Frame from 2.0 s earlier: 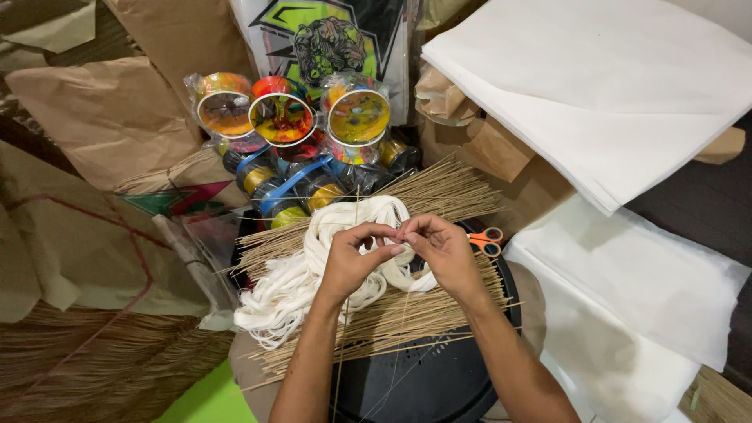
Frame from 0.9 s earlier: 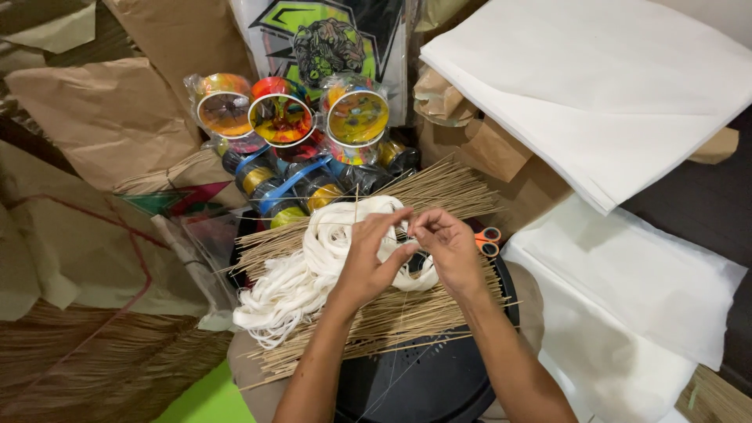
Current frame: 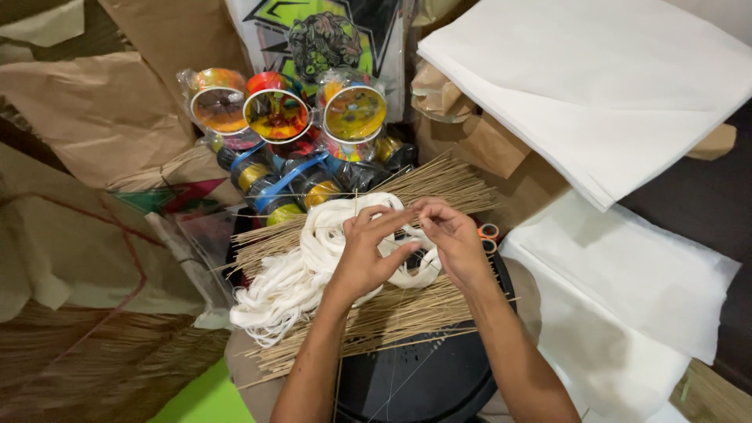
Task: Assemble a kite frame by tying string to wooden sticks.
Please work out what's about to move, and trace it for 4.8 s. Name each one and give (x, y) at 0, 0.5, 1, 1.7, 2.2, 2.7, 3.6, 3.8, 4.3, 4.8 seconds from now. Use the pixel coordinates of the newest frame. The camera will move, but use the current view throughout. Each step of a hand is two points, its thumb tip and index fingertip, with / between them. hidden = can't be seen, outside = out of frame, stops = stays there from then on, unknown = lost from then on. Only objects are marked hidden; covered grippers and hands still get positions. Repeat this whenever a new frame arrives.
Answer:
orange-handled scissors: (483, 237) (483, 237) (483, 237) (471, 237) (479, 245) (457, 228) (454, 216) (453, 215) (453, 216) (433, 259)
left hand: (418, 247)/(420, 216) (415, 237)/(417, 235) (408, 235)/(411, 235) (409, 236)/(412, 233) (406, 240)/(412, 239) (403, 241)/(409, 240) (413, 252)/(416, 245) (412, 250)/(414, 248) (412, 250)/(414, 248) (403, 245)/(405, 241)
right hand: (420, 220)/(421, 218) (433, 220)/(432, 219) (451, 215)/(446, 214) (487, 249)/(479, 238) (503, 253)/(491, 240) (458, 253)/(449, 226) (415, 246)/(439, 221) (414, 244)/(440, 221) (417, 242)/(442, 221) (423, 292)/(417, 250)

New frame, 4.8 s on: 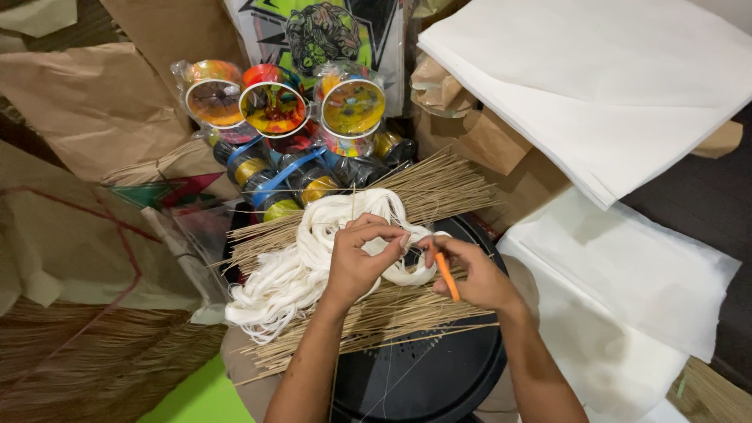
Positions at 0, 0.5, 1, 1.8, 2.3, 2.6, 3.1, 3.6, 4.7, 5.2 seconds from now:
left hand: (405, 240)/(407, 236) (406, 246)/(409, 237) (404, 251)/(408, 240) (400, 258)/(407, 248) (397, 256)/(404, 248) (398, 256)/(403, 250) (399, 254)/(405, 248) (401, 249)/(404, 242) (404, 257)/(404, 253) (401, 257)/(403, 253)
right hand: (425, 288)/(418, 245) (421, 297)/(419, 275) (427, 298)/(416, 266) (442, 300)/(426, 267) (444, 304)/(430, 267) (442, 305)/(429, 268) (444, 301)/(430, 268) (435, 298)/(423, 272) (438, 298)/(441, 291) (442, 296)/(430, 284)

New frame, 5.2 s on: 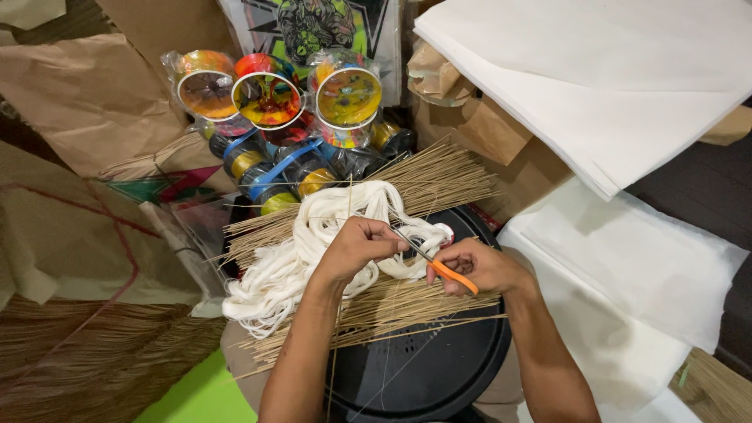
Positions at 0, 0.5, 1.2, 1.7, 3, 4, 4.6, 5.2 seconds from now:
orange-handled scissors: (431, 261) (429, 259) (434, 256) (429, 266) (439, 218) (429, 233) (436, 249) (425, 241)
left hand: (401, 249)/(402, 245) (405, 251)/(406, 246) (403, 252)/(403, 247) (403, 254)/(405, 250) (404, 251)/(407, 248) (403, 241)/(403, 242) (396, 232)/(395, 233) (398, 232)/(396, 230)
right hand: (441, 289)/(430, 276) (435, 285)/(423, 272) (444, 285)/(434, 283) (438, 296)/(436, 292) (407, 246)/(419, 220) (403, 253)/(413, 226) (447, 281)/(434, 239) (436, 278)/(424, 243)

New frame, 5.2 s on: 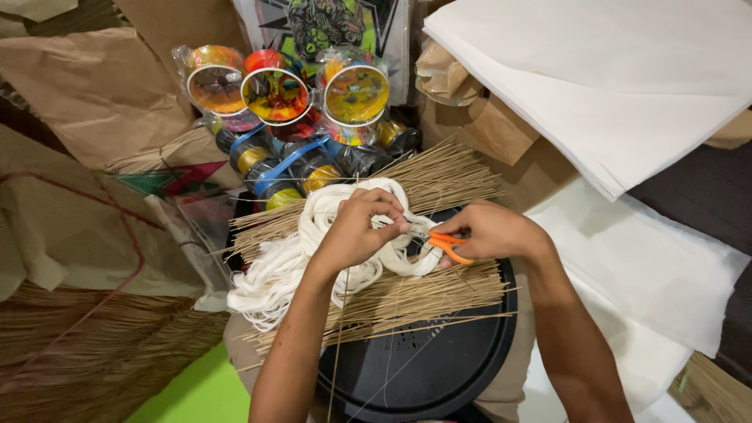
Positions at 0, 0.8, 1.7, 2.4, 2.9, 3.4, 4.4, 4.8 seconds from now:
left hand: (406, 229)/(403, 226) (397, 233)/(397, 209) (409, 235)/(412, 228) (407, 236)/(411, 228) stops
right hand: (442, 275)/(430, 240) (442, 271)/(429, 240) (443, 280)/(428, 258) (443, 281)/(430, 259) (442, 282)/(427, 259) (444, 282)/(429, 260) (429, 280)/(421, 268) (425, 283)/(424, 270)

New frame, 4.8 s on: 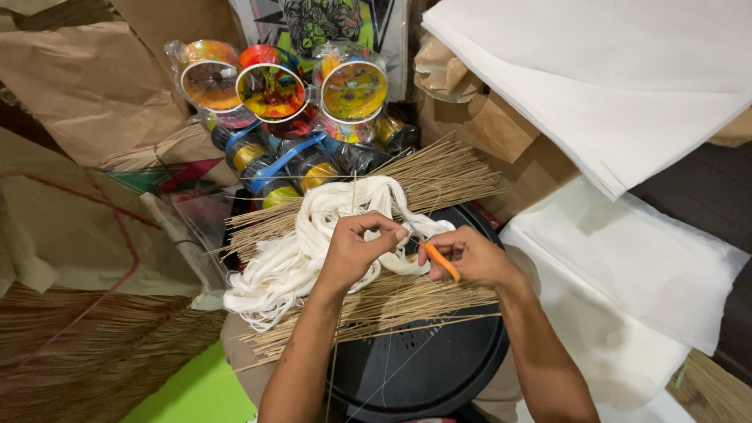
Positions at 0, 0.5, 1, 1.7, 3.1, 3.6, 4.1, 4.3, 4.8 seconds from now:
orange-handled scissors: (425, 244) (423, 250) (422, 252) (423, 247) (418, 251) stops
left hand: (405, 235)/(407, 231) (404, 238)/(406, 234) (403, 236)/(407, 231) (402, 239)/(406, 234) (402, 243)/(405, 239) (399, 241)/(401, 239) (400, 243)/(402, 240) stops
right hand: (423, 281)/(421, 267) (422, 287)/(424, 276) (426, 292)/(419, 279) (422, 290)/(421, 273) (416, 296)/(419, 279) (439, 293)/(420, 286) (424, 301)/(423, 285) (436, 310)/(425, 299) (424, 303)/(424, 287)

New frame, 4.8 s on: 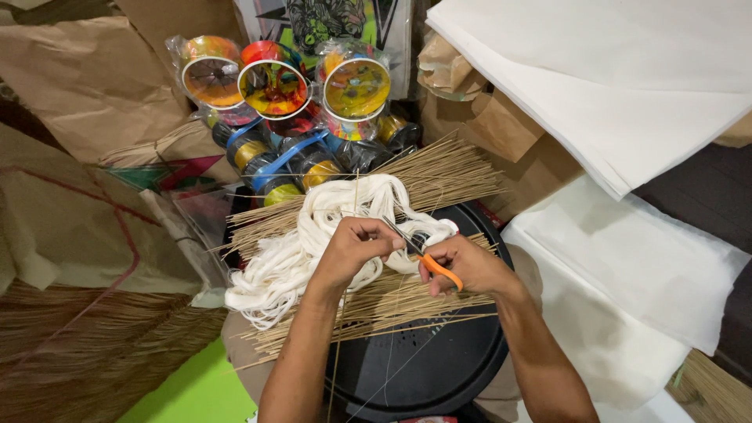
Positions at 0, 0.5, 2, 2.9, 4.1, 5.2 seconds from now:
orange-handled scissors: (422, 254) (428, 251) (428, 257) (432, 318) (416, 319) (416, 319)
kite frame of thin sticks and string: (355, 209) (356, 209) (355, 212) (349, 208) (349, 207) (339, 218)
left hand: (402, 245)/(404, 242) (400, 244)/(402, 241) (395, 248)/(397, 241) (387, 218)/(391, 219) (375, 208)/(354, 207) (351, 218)/(347, 221)
right hand: (425, 300)/(425, 284) (444, 297)/(430, 289) (432, 295)/(429, 248) (455, 347)/(423, 289) (500, 208)/(487, 207) (361, 172)/(350, 160)

